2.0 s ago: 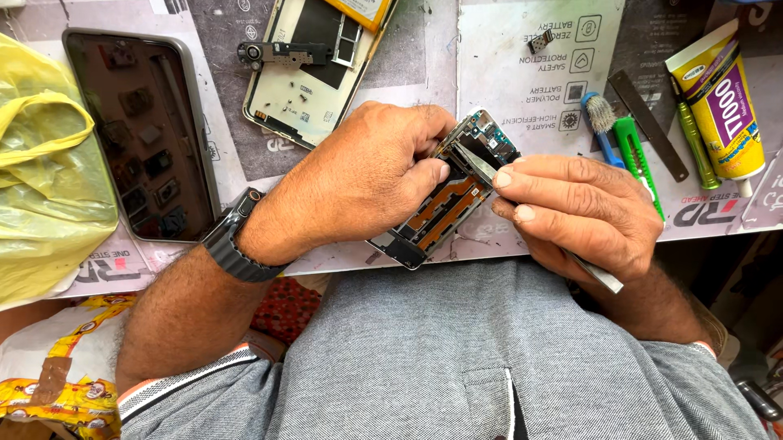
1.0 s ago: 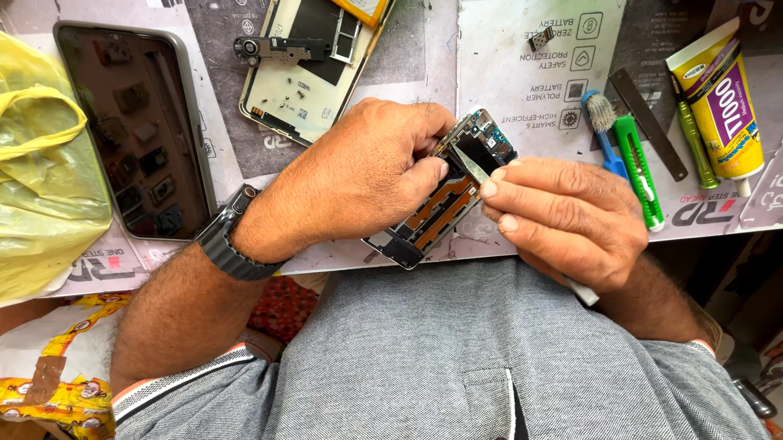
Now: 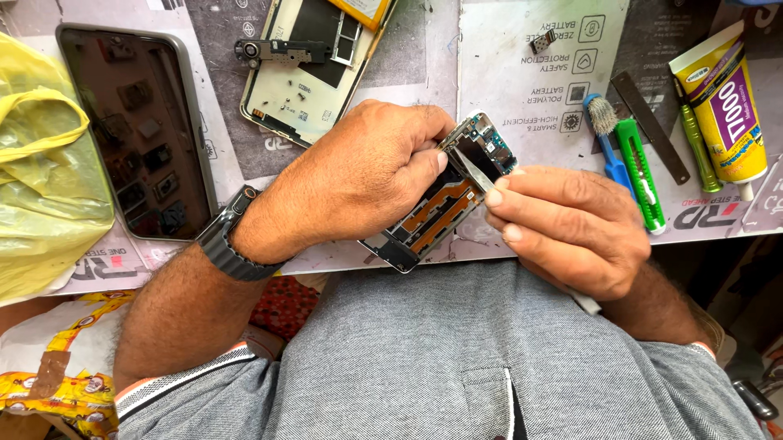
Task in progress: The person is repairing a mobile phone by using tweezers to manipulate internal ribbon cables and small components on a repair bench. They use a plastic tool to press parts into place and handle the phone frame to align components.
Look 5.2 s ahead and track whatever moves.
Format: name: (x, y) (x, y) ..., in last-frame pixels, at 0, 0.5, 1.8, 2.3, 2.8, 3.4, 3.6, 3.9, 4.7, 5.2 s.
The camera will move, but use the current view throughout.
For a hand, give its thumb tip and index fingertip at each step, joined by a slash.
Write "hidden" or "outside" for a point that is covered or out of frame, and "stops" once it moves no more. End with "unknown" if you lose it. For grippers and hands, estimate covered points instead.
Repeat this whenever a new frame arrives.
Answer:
opened phone frame with orange ribbon cables: (439, 196) (432, 204) (429, 205) (428, 206) (418, 223) (429, 204) (452, 199) (456, 178) stops
metal tweezers: (526, 230) (529, 228) (517, 230) (519, 231) (566, 273) (618, 206) (563, 185) (571, 156) (554, 151) (552, 155)
left hand: (439, 154)/(449, 143) (435, 155)/(450, 146) (435, 152)/(448, 153) (434, 151)/(447, 152) (427, 166)/(434, 160) (432, 151)/(443, 145) (442, 153)/(454, 140) (443, 141)/(465, 127) (448, 137)/(460, 129) (449, 141)/(455, 134)
right hand: (490, 224)/(511, 224) (486, 224)/(514, 223) (490, 231)/(506, 228) (489, 232)/(506, 229) (518, 233)/(559, 241) (567, 194)/(590, 175) (507, 189)/(543, 141) (502, 176)/(533, 116) (492, 174)/(522, 134) (494, 177)/(519, 142)

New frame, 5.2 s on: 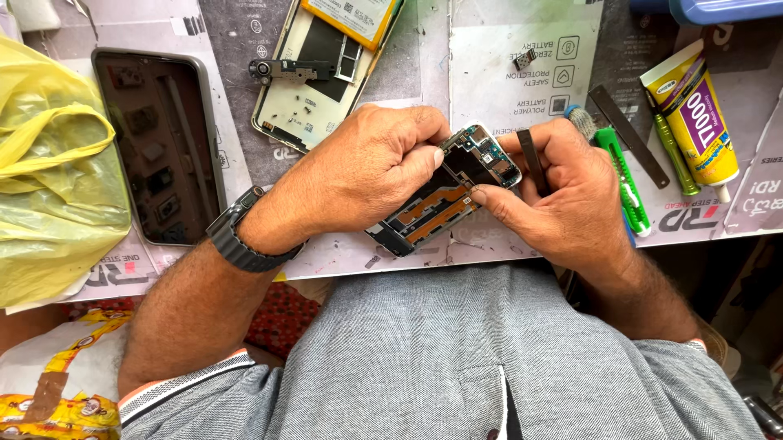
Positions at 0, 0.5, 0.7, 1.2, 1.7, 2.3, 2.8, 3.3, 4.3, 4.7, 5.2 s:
opened phone frame with orange ribbon cables: (443, 192) (437, 192) (436, 191) (432, 191) (432, 190) (431, 190) (424, 193) (418, 204) (440, 194) stops
metal tweezers: (533, 164) (592, 191) (546, 213) (534, 207) (534, 204) (533, 200) (557, 197) (612, 197) (558, 160) (554, 162) (546, 163)
left hand: (437, 152)/(443, 146) (438, 147)/(445, 147) (436, 146)/(444, 147) (434, 148)/(442, 147) (435, 150)/(441, 145) (433, 148)/(439, 146) (439, 151)/(443, 154) (442, 158)/(435, 163) (427, 152)/(458, 144) (446, 150)/(454, 133) (445, 153)/(451, 135)
right hand: (482, 186)/(502, 153) (528, 194)/(566, 172) (501, 204)/(537, 191) (491, 198)/(525, 187) (489, 190)/(524, 181) (488, 185)/(527, 178) (513, 186)/(545, 174) (556, 195)/(592, 176) (497, 194)/(502, 170) (496, 193)/(503, 174) (491, 195)/(498, 179)

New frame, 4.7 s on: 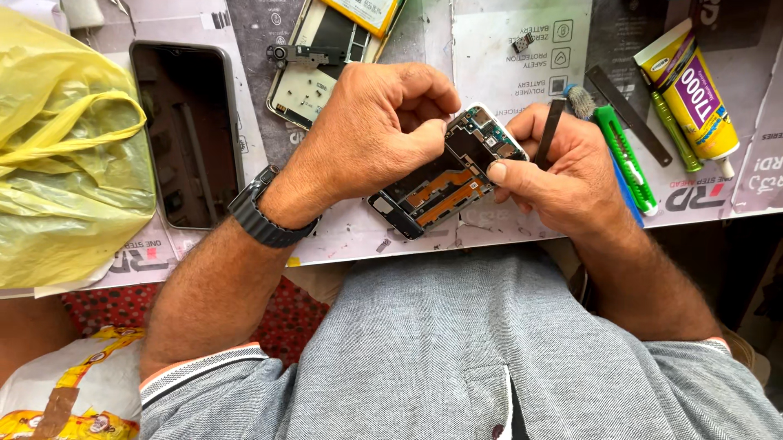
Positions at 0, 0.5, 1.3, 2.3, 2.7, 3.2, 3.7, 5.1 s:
opened phone frame with orange ribbon cables: (445, 174) (444, 174) (438, 184) (459, 178) (459, 179) (453, 178) (445, 186) (433, 189)
metal tweezers: (547, 137) (540, 140) (524, 153) (571, 150) (571, 151) (559, 140) (552, 134) (524, 200)
left hand: (446, 124)/(453, 112) (446, 128)/(451, 113) (432, 137)/(450, 112) (441, 144)/(465, 133) (439, 146)/(464, 133) (448, 143)/(468, 140) (450, 144)/(462, 145) (439, 153)/(440, 140)
right hand: (495, 169)/(502, 154) (491, 172)/(498, 159) (480, 181)/(487, 163) (510, 200)/(516, 165) (508, 202)/(515, 167) (499, 183)/(509, 163) (495, 180)/(502, 162) (515, 170)/(533, 157)

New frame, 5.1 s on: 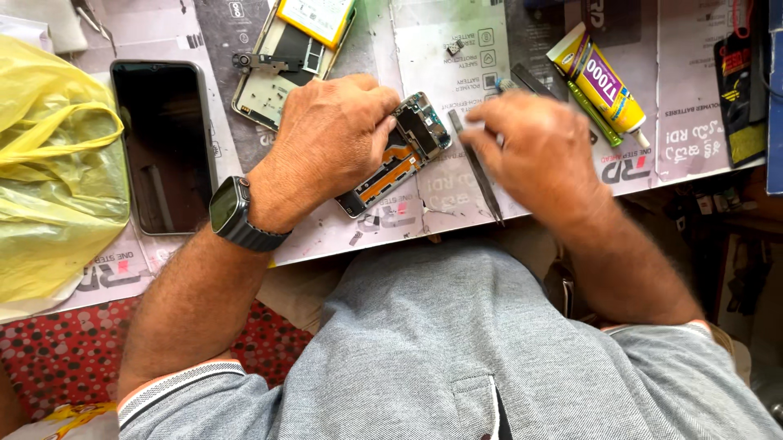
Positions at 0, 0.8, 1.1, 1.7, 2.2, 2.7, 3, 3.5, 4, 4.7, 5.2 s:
opened phone frame with orange ribbon cables: (391, 156) (381, 145) (381, 151) (385, 155) (384, 159) (381, 158) (383, 149) (379, 169) (372, 180) stops
metal tweezers: (476, 167) (476, 167) (482, 142) (489, 151) stops
small camera module: (454, 48) (454, 48) (454, 48) (450, 86) (448, 118) (450, 125) (440, 126) (423, 144) (420, 141) stops
left hand: (392, 123)/(392, 112) (406, 159)/(385, 100) (404, 167)/(388, 101) (414, 156)/(390, 111) (417, 172)/(393, 114) (409, 172)/(401, 110) (410, 156)/(404, 99) (406, 141)/(401, 130) (394, 134)/(404, 125) (394, 133)/(411, 123) (403, 142)/(420, 118)
right hand: (460, 132)/(473, 119) (451, 114)/(463, 85) (476, 152)/(493, 137) (456, 50)/(460, 36) (454, 112)/(448, 91) (454, 122)/(443, 111) (445, 126)/(440, 112) (428, 145)/(428, 131) (426, 147)/(422, 128) (426, 136)/(426, 129) (425, 137)/(429, 120)

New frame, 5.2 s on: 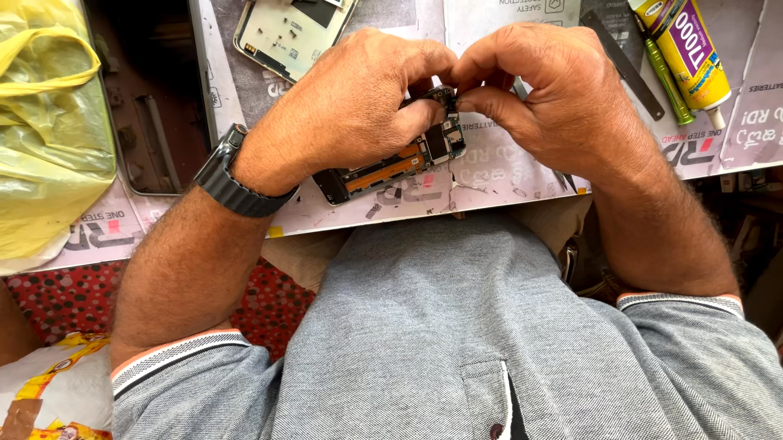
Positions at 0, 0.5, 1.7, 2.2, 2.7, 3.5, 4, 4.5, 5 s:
opened phone frame with orange ribbon cables: (391, 147) (390, 148) (405, 143) (408, 148) (412, 146) stops
small camera module: (445, 97) (443, 95) (450, 82) (452, 84) (453, 78) (453, 78) (457, 88) stops
left hand: (434, 102)/(458, 74) (433, 98)/(450, 75) (432, 85)/(448, 66) (428, 86)/(447, 60) (428, 84)/(445, 56) (427, 86)/(453, 51) (438, 95)/(456, 63) stops
right hand: (462, 99)/(470, 78) (457, 108)/(470, 83) (470, 98)/(470, 75) (466, 101)/(480, 85) (463, 94)/(478, 86) (467, 88)/(473, 88) (475, 92)/(477, 91) (473, 97)/(481, 93) (479, 98)/(479, 78)

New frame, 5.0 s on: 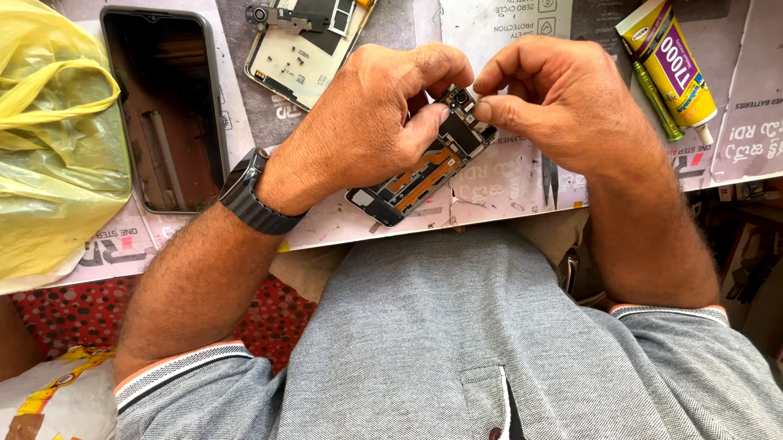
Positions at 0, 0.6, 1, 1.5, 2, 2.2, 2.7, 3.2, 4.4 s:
opened phone frame with orange ribbon cables: (421, 158) (422, 150) (419, 155) (419, 160) (418, 141) (422, 140) (423, 144) (417, 149) (416, 147)
metal tweezers: (549, 177) (549, 177) (549, 177) (549, 177) (549, 177) (549, 177) (551, 138) (611, 128) (554, 109)
left hand: (439, 106)/(462, 80) (455, 102)/(460, 65) (457, 134)/(464, 67) (454, 146)/(462, 67) (445, 172)/(459, 46) (450, 166)/(452, 59) (454, 146)/(440, 85) (448, 130)/(445, 85) (446, 132)/(441, 83)
right hand: (481, 108)/(480, 88) (479, 101)/(472, 81) (478, 104)/(477, 87) (477, 113)/(483, 89) (476, 118)/(481, 95) (479, 112)/(480, 96) (534, 154)/(552, 105) (569, 143)/(583, 112) (517, 121)/(538, 86)

